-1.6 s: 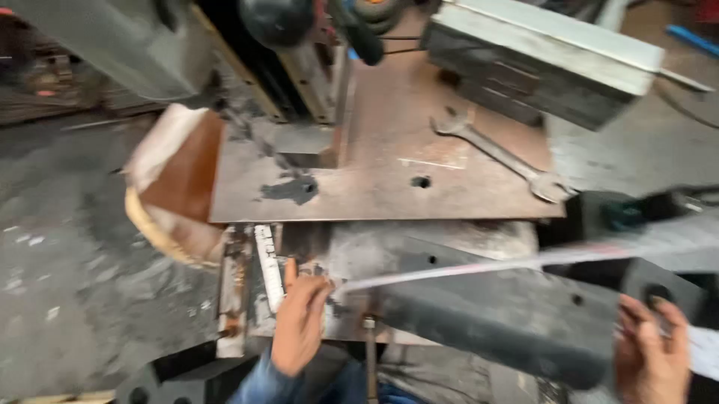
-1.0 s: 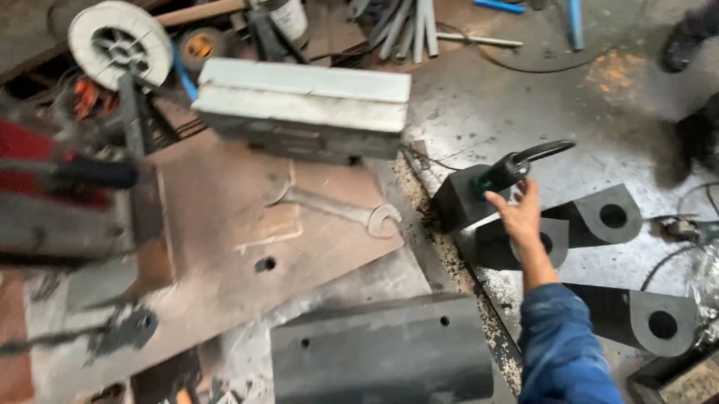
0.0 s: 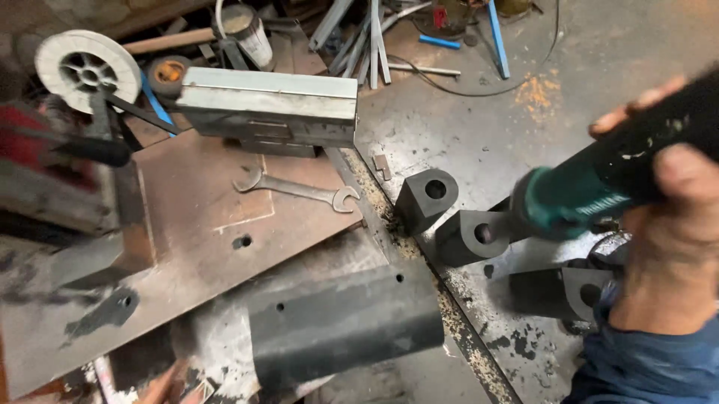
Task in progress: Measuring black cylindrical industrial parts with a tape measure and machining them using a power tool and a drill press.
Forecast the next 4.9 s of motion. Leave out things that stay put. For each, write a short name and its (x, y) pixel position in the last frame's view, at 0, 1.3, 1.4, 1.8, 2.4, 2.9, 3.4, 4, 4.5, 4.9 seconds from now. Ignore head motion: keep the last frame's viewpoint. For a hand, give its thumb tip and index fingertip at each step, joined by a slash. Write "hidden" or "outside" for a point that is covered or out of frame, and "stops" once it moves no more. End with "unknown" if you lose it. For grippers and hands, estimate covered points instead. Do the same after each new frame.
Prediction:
green and black die grinder: (624, 168) (356, 113) (358, 115) (368, 130) (369, 136) (372, 147) (374, 150) (372, 155) (367, 149) (499, 127)
right hand: (640, 154)/(654, 103) (268, 312)/(253, 271) (279, 311)/(270, 267) (270, 321)/(263, 259) (285, 312)/(279, 264) (279, 313)/(271, 272) (285, 310)/(273, 274) (283, 310)/(271, 275) (276, 314)/(263, 272) (383, 272)/(391, 226)

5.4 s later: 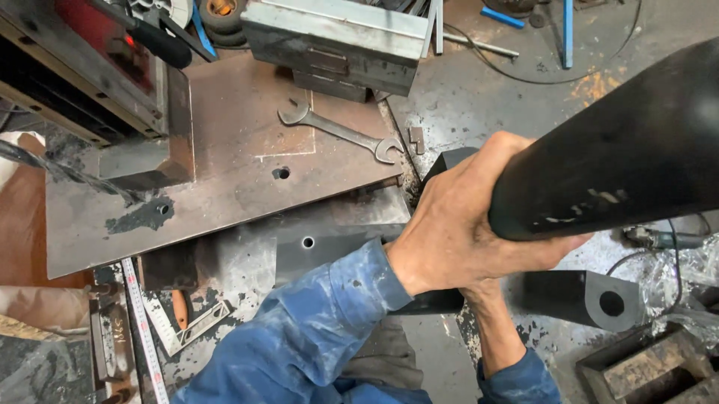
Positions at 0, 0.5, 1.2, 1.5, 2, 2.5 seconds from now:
green and black die grinder: (590, 168) (580, 170) (580, 169) (571, 163) (564, 153) (624, 113)
left hand: (575, 244)/(545, 164) (558, 242)/(529, 165) (549, 245)/(526, 164) (542, 234)/(515, 162) (532, 233)/(508, 157) (633, 213)/(589, 119)
right hand: (432, 241)/(464, 194) (428, 251)/(458, 201) (425, 259)/(459, 202) (423, 255)/(453, 200) (429, 246)/(443, 204) (524, 238)/(534, 171)

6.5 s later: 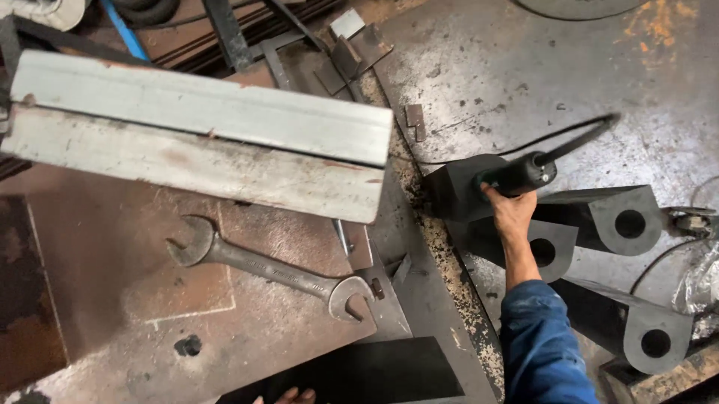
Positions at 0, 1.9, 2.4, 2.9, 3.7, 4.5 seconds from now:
black rubber block with drilled holes: (354, 376) outside hidden hidden outside outside
left hand: (319, 394)/(321, 391) outside outside outside outside outside

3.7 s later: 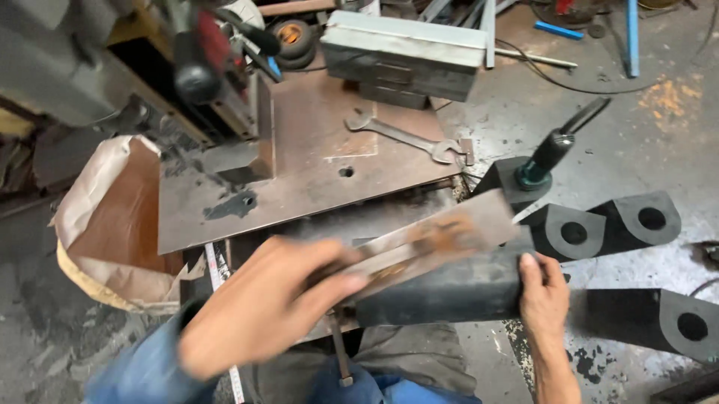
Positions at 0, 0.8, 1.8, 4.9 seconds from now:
black rubber block with drilled holes: (438, 286) (444, 283) (445, 279) (370, 313)
rusty metal template plate with handle: (393, 256) (515, 221) (494, 222) (434, 264)
left hand: (356, 283)/(354, 269) (495, 212)/(487, 199) (483, 216)/(479, 208) (433, 300)/(436, 277)
right hand: (527, 259)/(526, 255) (523, 261)/(522, 255) (520, 260)/(523, 252) (452, 265)/(451, 251)

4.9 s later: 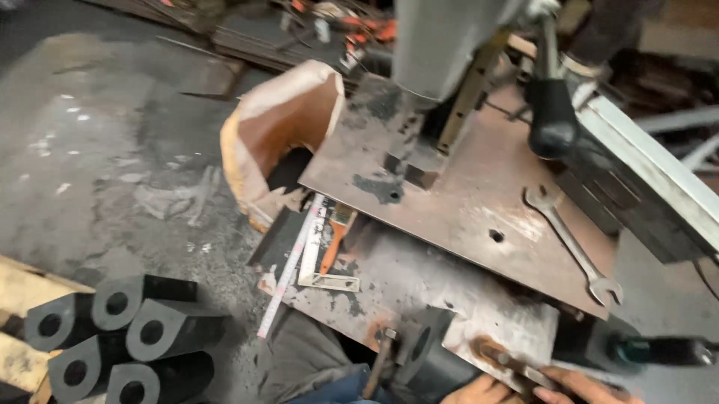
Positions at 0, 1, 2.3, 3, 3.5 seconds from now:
black rubber block with drilled holes: (438, 365) (448, 340) (312, 374) stops
rusty metal template plate with handle: (528, 373) (552, 357) (203, 387) (263, 266) (235, 255)
left hand: (503, 403)/(524, 387) outside/(549, 352) outside/(203, 395) (256, 299)/(258, 302) (235, 311)/(230, 309)
right hand: (540, 385)/(545, 371) (528, 360)/(537, 360) outside/(223, 399) (273, 285)/(287, 266) (287, 292)/(278, 268)

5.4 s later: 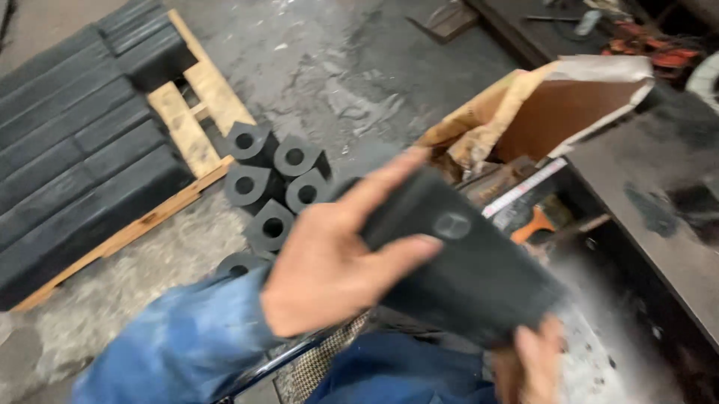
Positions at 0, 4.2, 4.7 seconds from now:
left hand: (430, 255)/(418, 156) (582, 387)/(577, 386) outside

